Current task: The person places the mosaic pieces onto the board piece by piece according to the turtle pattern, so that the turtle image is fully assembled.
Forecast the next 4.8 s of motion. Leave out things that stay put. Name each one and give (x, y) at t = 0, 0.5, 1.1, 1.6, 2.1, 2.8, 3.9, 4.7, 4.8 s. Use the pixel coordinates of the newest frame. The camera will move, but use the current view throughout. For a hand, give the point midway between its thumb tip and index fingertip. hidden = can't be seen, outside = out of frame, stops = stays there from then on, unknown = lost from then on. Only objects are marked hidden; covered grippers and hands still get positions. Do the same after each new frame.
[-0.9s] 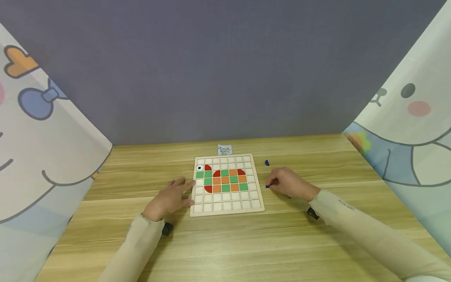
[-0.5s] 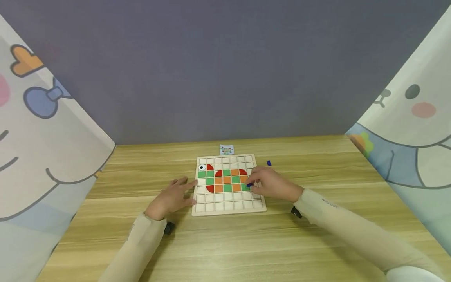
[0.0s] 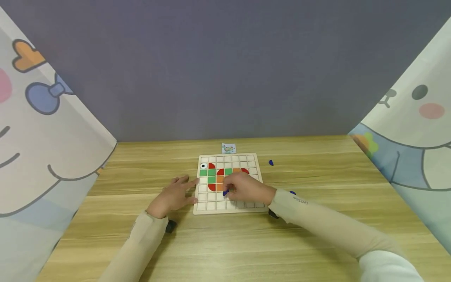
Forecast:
blue semicircle mosaic piece: (292, 193) (292, 193) (292, 193) (292, 193) (292, 193) (290, 194) (247, 197) stops
right hand: (228, 197) (219, 203) (220, 203) (228, 194) (285, 190) (292, 199) (248, 202) (268, 164) (269, 165)

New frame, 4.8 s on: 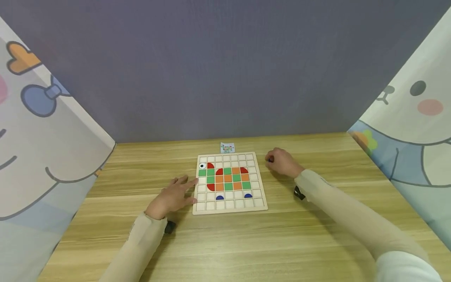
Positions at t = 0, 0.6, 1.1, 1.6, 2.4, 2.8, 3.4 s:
blue semicircle mosaic piece: (270, 160) (261, 166) (253, 171) (253, 172) stops
right hand: (268, 164) (268, 164) (252, 172) (252, 172) (253, 178) (253, 176) (262, 172)

